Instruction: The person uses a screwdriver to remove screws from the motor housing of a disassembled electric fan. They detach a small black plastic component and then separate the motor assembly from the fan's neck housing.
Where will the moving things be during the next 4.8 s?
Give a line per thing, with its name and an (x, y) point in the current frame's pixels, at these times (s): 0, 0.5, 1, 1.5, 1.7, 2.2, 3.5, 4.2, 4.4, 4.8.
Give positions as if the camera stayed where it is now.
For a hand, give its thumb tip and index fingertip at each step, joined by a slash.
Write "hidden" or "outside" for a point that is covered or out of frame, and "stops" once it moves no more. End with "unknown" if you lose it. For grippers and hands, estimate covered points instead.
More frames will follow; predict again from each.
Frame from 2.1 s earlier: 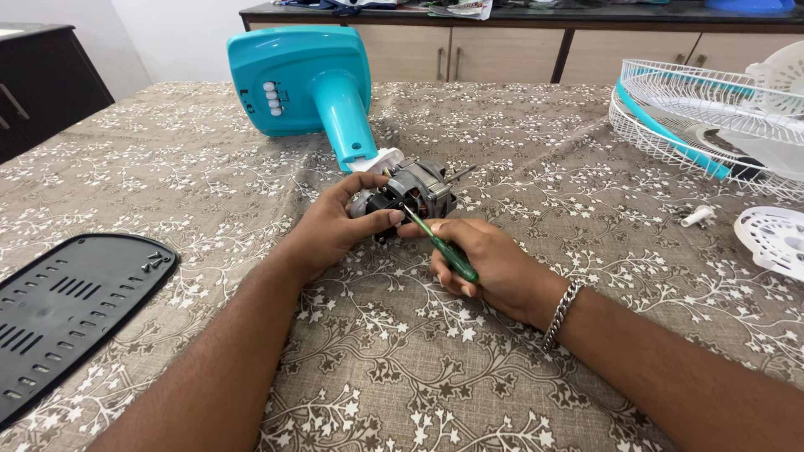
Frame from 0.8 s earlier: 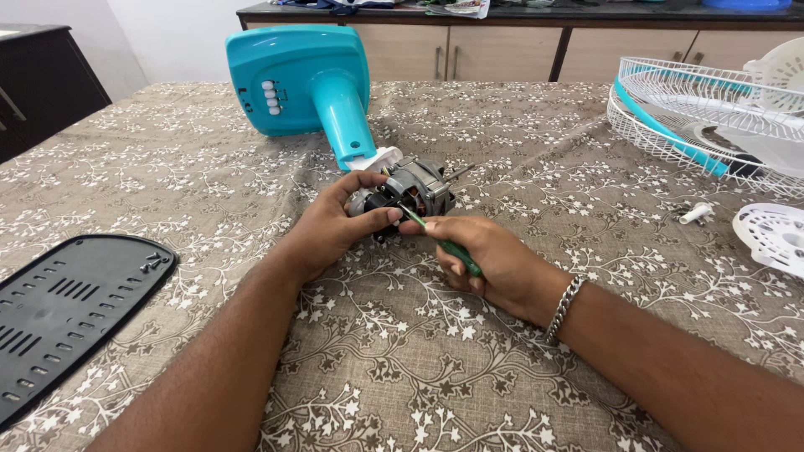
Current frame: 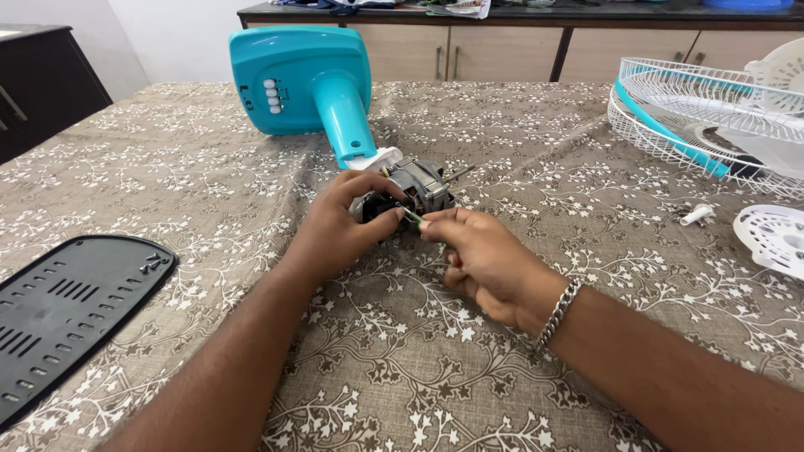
green-handled screwdriver: (420, 221) (443, 240) (437, 249) (434, 247) (429, 241) (421, 211) (436, 239) (411, 213) (412, 213) (415, 220)
left hand: (398, 219)/(395, 196) (403, 232)/(407, 198) (401, 221)/(406, 204) (401, 223)/(404, 190) (403, 221)/(406, 200) (397, 219)/(396, 181) (384, 206)/(386, 191) stops
right hand: (432, 231)/(429, 232) (426, 227)/(440, 223) (410, 229)/(413, 245) (433, 234)/(419, 245) (418, 231)/(426, 248) (419, 217)/(411, 224) (431, 224)/(404, 237) (419, 225)/(414, 243) (426, 218)/(425, 250) (414, 228)/(407, 228)

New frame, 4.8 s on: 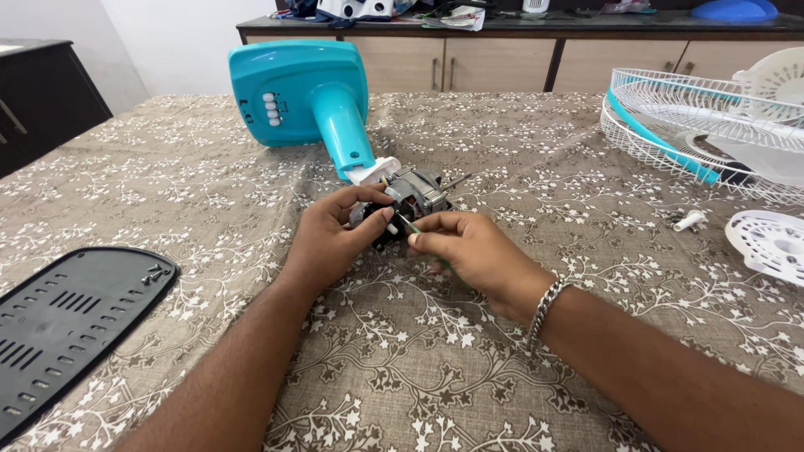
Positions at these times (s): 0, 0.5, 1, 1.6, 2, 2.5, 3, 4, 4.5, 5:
green-handled screwdriver: (416, 231) (434, 240) (422, 236) (422, 235) (430, 212) (426, 276) (421, 279) (426, 276) (421, 277) (411, 263)
left hand: (386, 215)/(386, 203) (387, 217)/(387, 203) (388, 215)/(387, 203) (387, 217)/(382, 200) (385, 222)/(382, 203) (382, 238)/(377, 196) (379, 232)/(373, 194) (377, 226)/(375, 198) (362, 234)/(356, 190) (367, 246)/(355, 210)
right hand: (415, 239)/(407, 239) (431, 227)/(414, 242) (419, 239)/(419, 237) (420, 236)/(427, 227) (427, 206)/(419, 223) (425, 255)/(408, 278) (421, 262)/(398, 278) (424, 264)/(405, 270) (419, 260)/(406, 272) (411, 255)/(397, 251)

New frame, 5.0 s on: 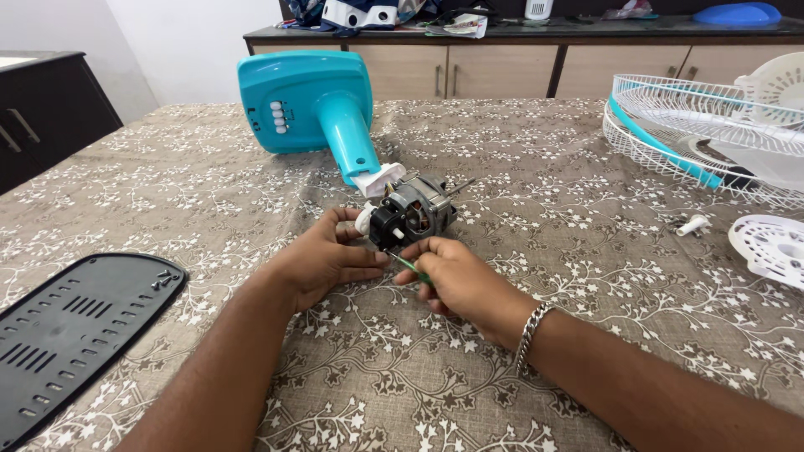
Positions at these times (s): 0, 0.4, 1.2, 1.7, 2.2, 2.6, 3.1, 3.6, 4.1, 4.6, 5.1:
green-handled screwdriver: (417, 271) (427, 293) (435, 292) (402, 264) (401, 263) (398, 263) (401, 262) (401, 263) (423, 299) (424, 287) (426, 274)
left hand: (374, 254)/(362, 218) (372, 257)/(363, 219) (370, 255)/(367, 220) (371, 256)/(371, 219) (373, 255)/(369, 221) (373, 255)/(370, 221) (370, 254)/(370, 222) (372, 253)/(370, 220) (373, 254)/(368, 222) (389, 256)/(370, 222) (389, 247)/(371, 216)
right hand: (417, 263)/(403, 260) (406, 278)/(408, 261) (415, 269)/(409, 283) (407, 275)/(405, 276) (406, 273)/(403, 274) (407, 276)/(401, 271) (411, 274)/(405, 270) (410, 275)/(402, 270) (399, 281)/(411, 273) (393, 277)/(409, 264) (426, 289)/(431, 302)

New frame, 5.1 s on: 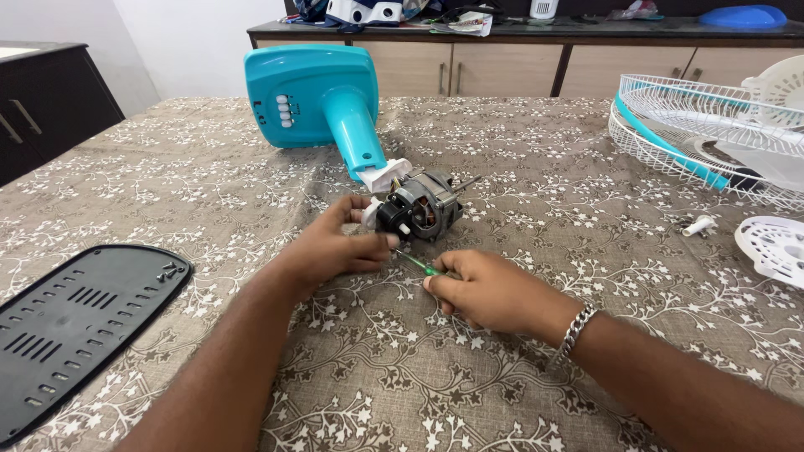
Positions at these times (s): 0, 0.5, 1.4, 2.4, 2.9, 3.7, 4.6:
green-handled screwdriver: (428, 269) (432, 280) (420, 261) (422, 232) (415, 235) (562, 215) (454, 251)
left hand: (391, 241)/(373, 210) (393, 240)/(377, 202) (393, 237)/(380, 202) (391, 237)/(381, 204) (392, 236)/(383, 201) (393, 238)/(384, 204) (402, 223)/(399, 189)
right hand: (428, 284)/(432, 297) (433, 266)/(418, 286) (427, 268)/(419, 276) (388, 253)/(403, 261) (392, 257)/(404, 255) (543, 247)/(554, 248) (442, 221)/(417, 220)

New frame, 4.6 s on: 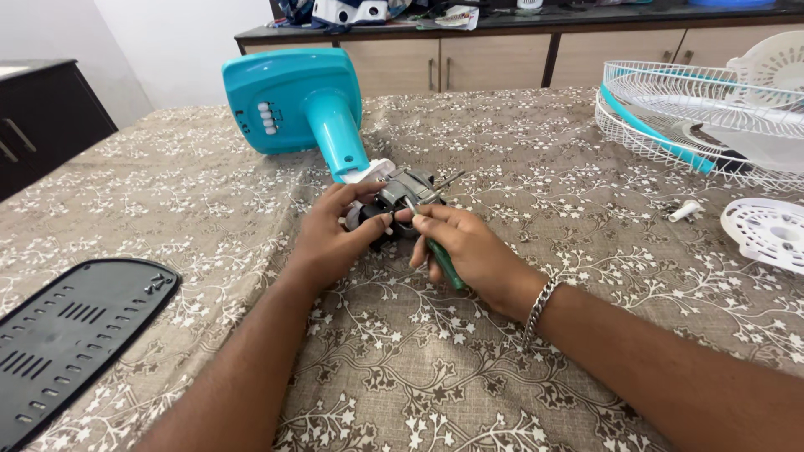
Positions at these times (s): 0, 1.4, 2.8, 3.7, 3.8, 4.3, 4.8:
green-handled screwdriver: (435, 247) (427, 251) (417, 227) (419, 231) (410, 224) (426, 239) (409, 227)
left hand: (382, 222)/(378, 188) (385, 223)/(377, 191) (388, 227)/(380, 190) (389, 225)/(377, 203) (388, 226)/(380, 208) (386, 224)/(379, 209) (387, 226)/(371, 204)
right hand: (420, 218)/(396, 218) (411, 229)/(395, 240) (403, 224)/(413, 224) (412, 231)/(431, 217) (422, 226)/(429, 222) (423, 223)/(418, 244) (413, 233)/(411, 243)

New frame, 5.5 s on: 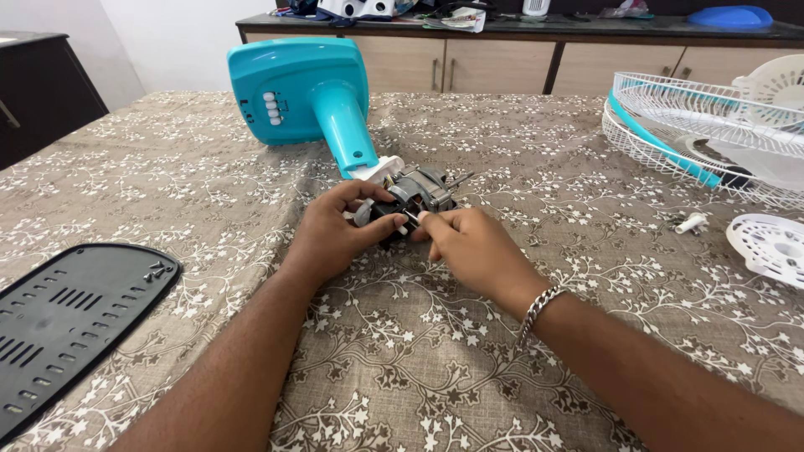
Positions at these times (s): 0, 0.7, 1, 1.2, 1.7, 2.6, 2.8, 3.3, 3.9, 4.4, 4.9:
green-handled screwdriver: (416, 220) (418, 227) (416, 217) (418, 218) (417, 220) (431, 226) (416, 219) (415, 218) (439, 221) (436, 215) (430, 221)
left hand: (399, 225)/(383, 202) (397, 223)/(383, 201) (397, 223)/(383, 200) (397, 223)/(384, 201) (398, 224)/(383, 203) (394, 223)/(381, 202) (394, 223)/(381, 201) (384, 207)/(382, 202) (368, 236)/(377, 201) (375, 238)/(377, 201) (375, 231)/(381, 205)
right hand: (422, 225)/(416, 241) (421, 231)/(412, 245) (422, 218)/(423, 233) (425, 220)/(429, 233) (427, 228)/(424, 244) (417, 228)/(422, 232) (425, 226)/(423, 246) (424, 219)/(424, 238) (421, 225)/(439, 222) (423, 219)/(433, 227) (422, 227)/(429, 232)

